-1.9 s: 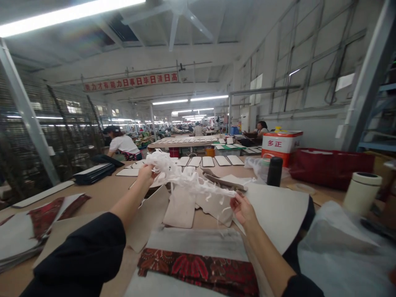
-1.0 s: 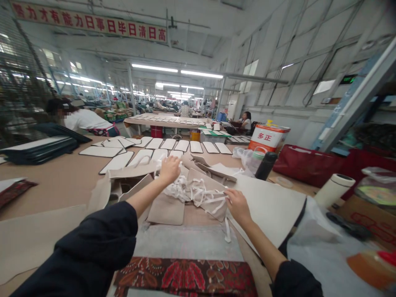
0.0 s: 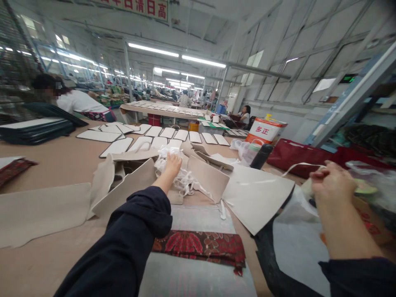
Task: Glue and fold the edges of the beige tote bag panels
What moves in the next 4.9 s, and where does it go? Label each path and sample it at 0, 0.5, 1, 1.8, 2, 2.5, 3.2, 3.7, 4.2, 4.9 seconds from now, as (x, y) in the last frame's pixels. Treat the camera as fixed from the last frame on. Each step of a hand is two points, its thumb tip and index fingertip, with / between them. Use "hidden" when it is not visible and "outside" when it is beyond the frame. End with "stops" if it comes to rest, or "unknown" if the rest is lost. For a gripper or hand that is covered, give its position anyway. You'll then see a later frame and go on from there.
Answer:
long white tape strip: (301, 165) (232, 214) (234, 218) (228, 207) (253, 232) (189, 231) (231, 235) (211, 229) (171, 237) (177, 230)
short bent white tape strip: (223, 210) (223, 210) (223, 210) (225, 205) (255, 191) (238, 199) stops
red floral fabric panel with grey backing: (195, 241) (195, 241) (189, 259) (188, 253) (187, 254) (186, 248) stops
left hand: (182, 166)/(185, 162) (163, 213)/(165, 198) (139, 250)/(132, 233) (194, 265)/(196, 247) (196, 266)/(195, 246) (177, 229)/(189, 235) (207, 245)/(206, 253) (181, 231)/(177, 237) (166, 237)/(165, 231) (162, 232)/(162, 230)
right hand: (321, 160)/(319, 159) (236, 222)/(234, 218) (230, 239)/(235, 227) (229, 207)/(226, 199) (253, 193)/(254, 186) (192, 242)/(186, 230) (257, 217)/(258, 215) (250, 211)/(247, 204) (175, 233)/(173, 243) (193, 231)/(185, 225)

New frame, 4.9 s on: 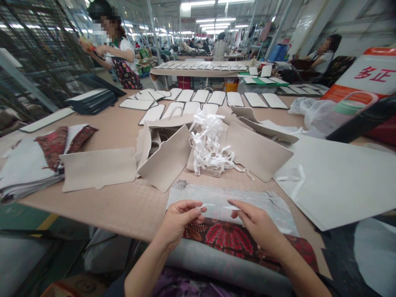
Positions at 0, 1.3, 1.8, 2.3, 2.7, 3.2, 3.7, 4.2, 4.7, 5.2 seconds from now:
long white tape strip: (218, 207) (224, 199) (220, 201) (223, 196) (225, 226) (218, 203) (216, 201) (216, 198) (216, 197) (217, 194)
left hand: (203, 210)/(201, 205) (188, 197)/(184, 200) (183, 191)/(181, 195) (186, 192)/(185, 196) (207, 211)/(208, 203) (190, 191)/(188, 192) (183, 192)/(183, 195) (184, 191)/(182, 194) (183, 189)/(182, 194) (181, 187)/(179, 194)
right hand: (237, 211)/(227, 202) (261, 199)/(259, 196) (257, 206)/(253, 202) unknown

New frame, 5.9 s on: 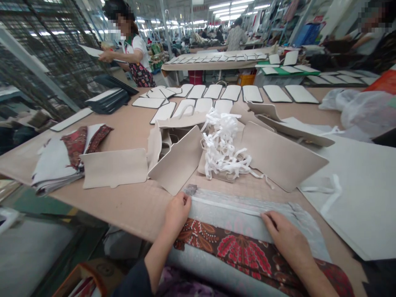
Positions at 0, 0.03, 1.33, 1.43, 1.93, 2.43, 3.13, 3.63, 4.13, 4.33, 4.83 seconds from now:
long white tape strip: (228, 206) (229, 207) (234, 206) (238, 207) (239, 206) (240, 204) (240, 203) (238, 205) (244, 206) (236, 203) (244, 204)
red floral fabric panel with grey backing: (243, 246) (243, 246) (243, 246) (243, 246) (243, 246) (243, 246) (243, 246) (243, 246) (243, 246) (243, 246) (254, 238)
left hand: (189, 197)/(188, 203) (189, 198)/(188, 202) (203, 203)/(205, 199) (223, 215)/(225, 203) (253, 229)/(249, 209) (259, 231)/(257, 209) (260, 229)/(256, 209) (204, 213)/(202, 199) (235, 210)/(235, 204) (283, 227)/(283, 221) (309, 222)/(305, 215)
right hand: (264, 216)/(265, 220) (264, 216)/(265, 220) (263, 212)/(264, 216) (263, 212)/(264, 216) (308, 224)/(304, 230) (321, 223)/(312, 217) (288, 227)/(275, 216) (316, 240)/(298, 220) (318, 225)/(313, 222) (317, 224)/(316, 225) (325, 223)/(324, 213)

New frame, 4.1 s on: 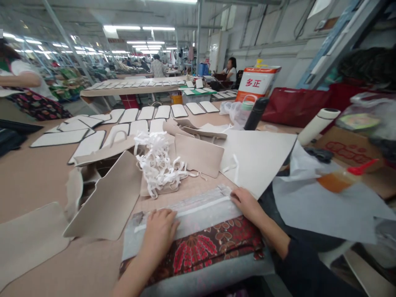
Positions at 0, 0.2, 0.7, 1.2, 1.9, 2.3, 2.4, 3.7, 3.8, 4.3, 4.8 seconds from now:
red floral fabric panel with grey backing: (194, 243) (194, 243) (198, 237) (200, 237) (198, 237) stops
left hand: (175, 222)/(176, 216) (211, 213)/(211, 208) (226, 199)/(223, 195) (229, 197)/(227, 197) (227, 200)/(227, 200) (226, 200)/(227, 198) (226, 200)/(227, 199) (219, 198)/(219, 200) (219, 200)/(219, 201) (211, 202)/(212, 204) (214, 200)/(215, 202)
right hand: (233, 198)/(231, 197) (232, 197)/(232, 198) (233, 194)/(231, 188) (237, 194)/(228, 180) (232, 193)/(226, 183) (231, 193)/(226, 184) (230, 194)/(226, 184) (232, 195)/(223, 188) (232, 198)/(222, 191) (234, 206)/(221, 197) (229, 199)/(220, 193)

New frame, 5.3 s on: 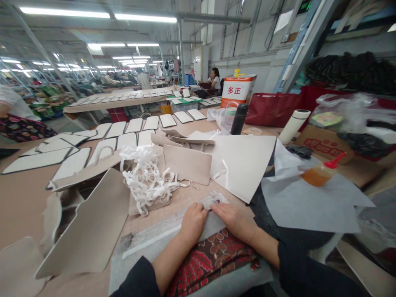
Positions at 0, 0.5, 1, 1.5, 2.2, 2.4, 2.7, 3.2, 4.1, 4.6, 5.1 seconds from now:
red floral fabric panel with grey backing: (190, 254) (188, 257) (188, 260) (187, 260) (188, 259) (188, 261) (188, 263) (190, 265) (188, 271) (187, 272) (184, 272)
left hand: (206, 215)/(206, 216) (191, 218)/(194, 219) (189, 225)/(190, 226) (188, 225)/(189, 228) (184, 223)/(187, 222) (177, 226)/(182, 223) (178, 225)/(182, 221) (182, 240)/(185, 230) (172, 252)/(175, 239) (147, 267)/(153, 248) (139, 275)/(149, 253)
right hand: (220, 215)/(210, 207) (219, 218)/(207, 212) (209, 223)/(201, 215) (216, 216)/(206, 215) (212, 217)/(205, 216) (208, 215)/(205, 214) (202, 222)/(195, 219) (200, 227)/(193, 224) (188, 245)/(176, 239) (192, 244)/(178, 237) (180, 250)/(165, 245)

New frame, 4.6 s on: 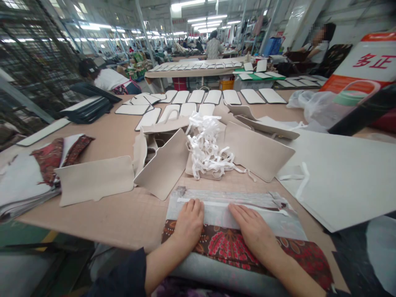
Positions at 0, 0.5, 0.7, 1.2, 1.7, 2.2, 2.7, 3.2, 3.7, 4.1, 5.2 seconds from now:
left hand: (197, 215)/(203, 204) (190, 216)/(199, 205) (186, 213)/(192, 202) (195, 206)/(199, 202) (233, 206)/(232, 206) (233, 202)/(232, 203) (239, 210)/(242, 204) (240, 211)/(243, 206) (239, 213)/(242, 207) (239, 212)/(242, 207) (233, 222)/(238, 212)
right hand: (242, 222)/(229, 209) (229, 221)/(216, 208) (238, 219)/(226, 207) (249, 208)/(241, 199) (252, 202)/(245, 192) (251, 214)/(242, 202) (273, 216)/(264, 204) (275, 219)/(263, 207) (277, 222)/(266, 208) (274, 223)/(263, 209) (257, 225)/(244, 209)

